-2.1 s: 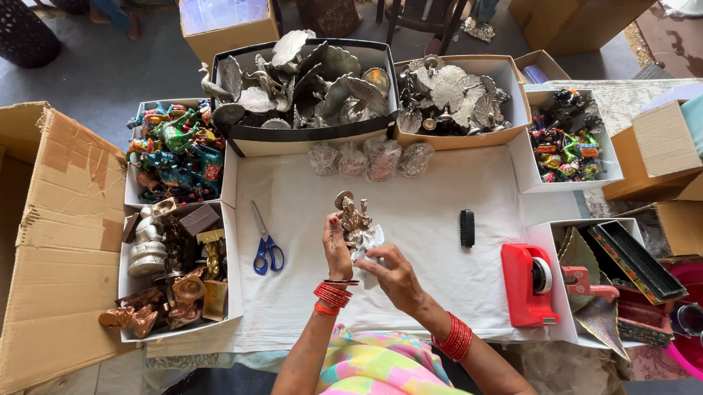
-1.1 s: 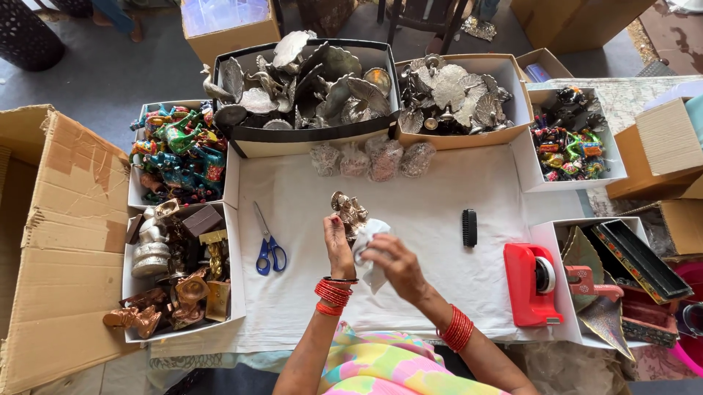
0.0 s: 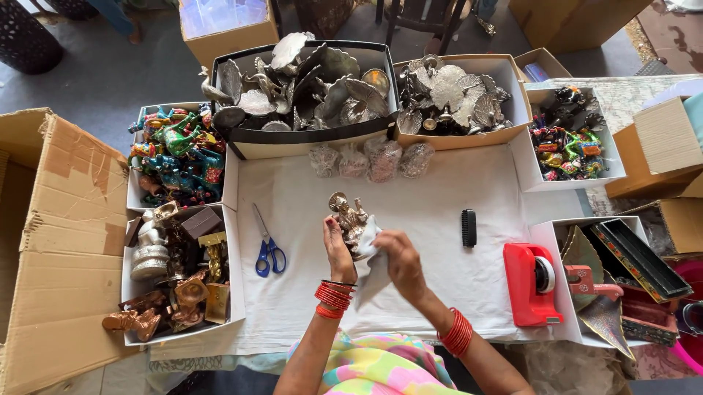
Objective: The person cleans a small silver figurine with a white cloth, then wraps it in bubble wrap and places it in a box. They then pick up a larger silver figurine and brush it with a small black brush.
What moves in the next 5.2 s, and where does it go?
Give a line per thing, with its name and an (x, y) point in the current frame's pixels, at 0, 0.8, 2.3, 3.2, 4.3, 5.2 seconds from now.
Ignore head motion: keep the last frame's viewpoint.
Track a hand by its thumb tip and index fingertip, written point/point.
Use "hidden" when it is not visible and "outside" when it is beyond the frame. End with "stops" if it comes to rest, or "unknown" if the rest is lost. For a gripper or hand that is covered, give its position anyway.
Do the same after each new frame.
small silver figurine: (351, 224) (354, 224) (356, 219) (361, 214) (357, 207) (351, 210)
white cloth: (370, 257) (369, 239) (370, 234) (370, 238) (370, 232) (365, 240)
left hand: (328, 219)/(343, 215) (335, 220)/(346, 222) (332, 215)/(355, 211) (366, 219)/(365, 211) (353, 215)/(356, 204) (348, 213)/(358, 210)
right hand: (386, 247)/(377, 242) (382, 240)/(375, 229) (375, 261)/(364, 251) (381, 256)/(370, 248) (381, 246)/(371, 242) (381, 260)/(364, 250)

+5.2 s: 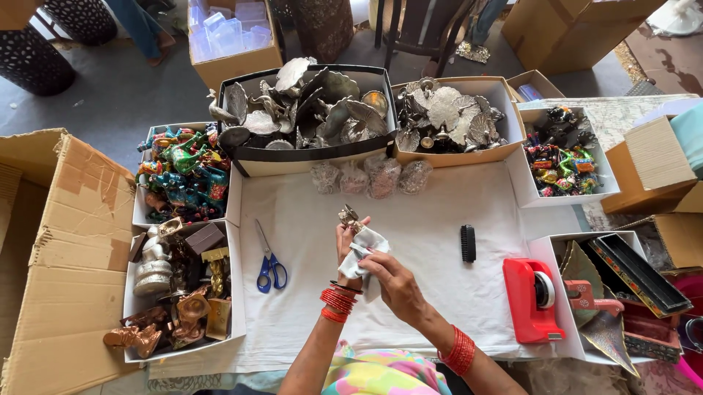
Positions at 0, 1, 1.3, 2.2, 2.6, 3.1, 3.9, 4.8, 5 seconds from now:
small silver figurine: (350, 224) (353, 227) (358, 222) (357, 228) (363, 235) (361, 233) (351, 231) stops
white cloth: (364, 252) (370, 252) (366, 249) (373, 259) (378, 279) (378, 276) (372, 261) (372, 260) (366, 260)
left hand: (347, 226)/(357, 224) (342, 233)/(366, 228) (347, 224)/(360, 222) (340, 226)/(363, 223) (334, 228)/(367, 226) (356, 229)/(361, 219) stops
right hand: (380, 273)/(363, 262) (385, 266)/(374, 258) (385, 271)/(371, 261) (390, 263)/(378, 251) (395, 257)/(385, 247) (396, 259)/(385, 245) (384, 257)/(377, 247) (389, 257)/(378, 245) (378, 264)/(368, 255)

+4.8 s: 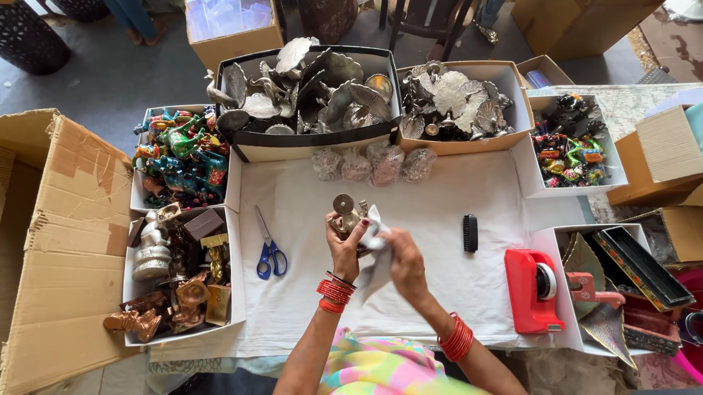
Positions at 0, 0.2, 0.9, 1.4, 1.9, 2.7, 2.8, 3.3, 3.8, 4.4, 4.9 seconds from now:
white cloth: (373, 250) (367, 250) (379, 235) (371, 245) (369, 239) (376, 257) (365, 241) (360, 243) (364, 242) (377, 249) (376, 250)
left hand: (363, 221)/(348, 212) (359, 224)/(345, 213) (366, 226)/(365, 218) (360, 224)/(358, 214) (357, 223)/(357, 214) (357, 222)/(365, 216) (350, 226)/(360, 214) (340, 217)/(360, 218) (334, 217)/(358, 210) (336, 218)/(358, 210) (342, 219)/(363, 218)
right hand: (391, 248)/(380, 235) (379, 254)/(370, 245) (395, 248)/(388, 238) (391, 251)/(379, 245) (393, 253)/(377, 245) (395, 245)/(383, 227) (383, 253)/(370, 241) (379, 263)/(360, 250) (382, 271)/(362, 253) (393, 247)/(384, 239) (389, 251)/(384, 241)

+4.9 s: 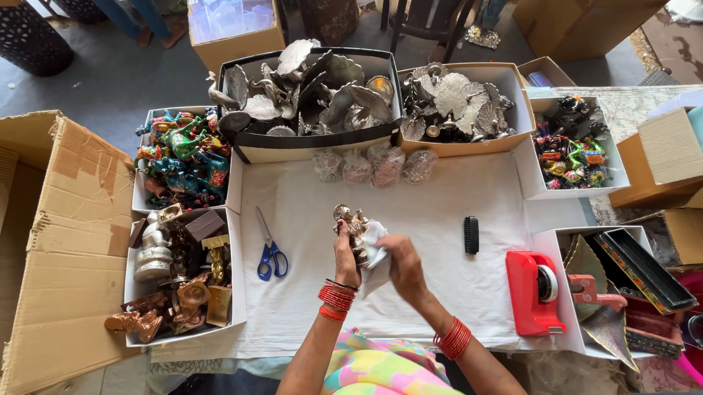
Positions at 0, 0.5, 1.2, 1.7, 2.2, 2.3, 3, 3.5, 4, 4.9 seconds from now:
white cloth: (375, 252) (379, 259) (372, 244) (377, 260) (374, 277) (375, 272) (371, 269) (366, 259) (372, 264) (375, 267)
left hand: (340, 222)/(362, 221) (338, 221)/(360, 216) (356, 225)/(355, 224) (349, 224)/(356, 221) (342, 219)/(359, 216) (334, 219)/(360, 220) (353, 225)/(351, 220) stops
right hand: (388, 253)/(382, 243) (396, 244)/(387, 232) (390, 257)/(379, 246) (395, 255)/(385, 246) (391, 257)/(382, 242) (395, 253)/(381, 241) (391, 258)/(377, 243) (386, 265)/(370, 253) (393, 262)/(378, 247) (393, 259)/(381, 243)

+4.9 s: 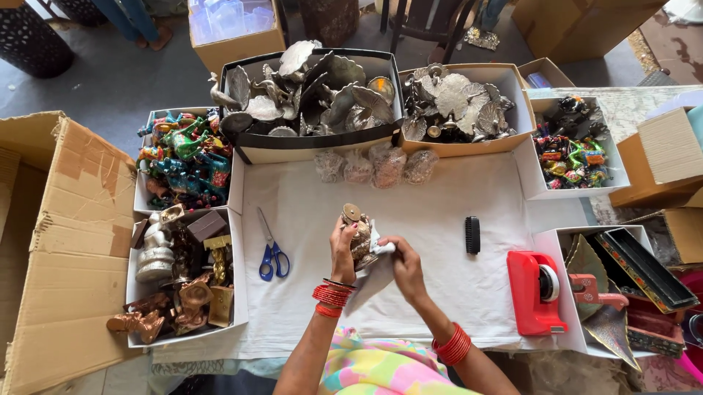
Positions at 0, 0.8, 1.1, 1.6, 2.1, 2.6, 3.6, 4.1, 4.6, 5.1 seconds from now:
small silver figurine: (358, 236) (357, 231) (365, 248) (365, 254) (373, 255) (375, 255) (359, 244) (360, 238) (365, 257) (364, 256)
white cloth: (376, 267) (376, 241) (376, 261) (375, 273) (383, 243) (385, 243) (371, 260) (371, 264) (362, 236) (359, 236)
left hand: (352, 225)/(360, 213) (344, 220)/(357, 213) (353, 222)/(361, 217) (354, 226)/(365, 223) (365, 229)/(371, 229) (368, 230)/(370, 224) (345, 222)/(353, 223) (354, 221)/(359, 216) (353, 236)/(370, 234) (358, 231)/(372, 230)
right hand: (394, 259)/(382, 243) (375, 269)/(357, 254) (386, 246)/(375, 235) (380, 233)/(378, 225) (385, 227)/(383, 217) (389, 226)/(387, 220) (374, 248)/(374, 241) (373, 261)/(372, 253) (374, 233)/(374, 228) (368, 227)/(369, 221)

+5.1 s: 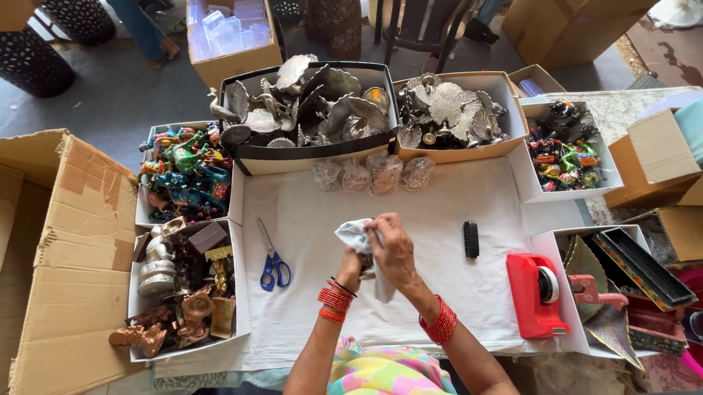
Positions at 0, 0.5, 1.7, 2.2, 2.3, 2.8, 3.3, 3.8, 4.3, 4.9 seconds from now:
small silver figurine: (366, 260) (380, 257) (376, 255) (380, 256) (371, 249) (380, 253) (382, 259) (384, 259) (374, 246) (375, 244)
white cloth: (360, 239) (389, 239) (383, 237) (385, 232) (382, 235) (389, 234) (389, 232) (396, 237) (394, 272) (394, 261)
left hand: (359, 234)/(373, 234) (372, 236)/(384, 225) (371, 229)/(373, 222) (380, 238)/(376, 228) (365, 229)/(362, 219) (376, 233)/(377, 224) (373, 233)/(381, 231) (377, 234)/(384, 234) (358, 223)/(369, 223) (358, 220)/(371, 220)
right hand: (369, 230)/(370, 224) (396, 219)/(394, 215) (389, 229)/(388, 226) (395, 216)/(392, 212) (390, 230)/(385, 228) (398, 222)/(396, 218) (399, 221)/(398, 218) (406, 221)/(403, 218) (394, 246)/(390, 243) (396, 243)/(390, 236)

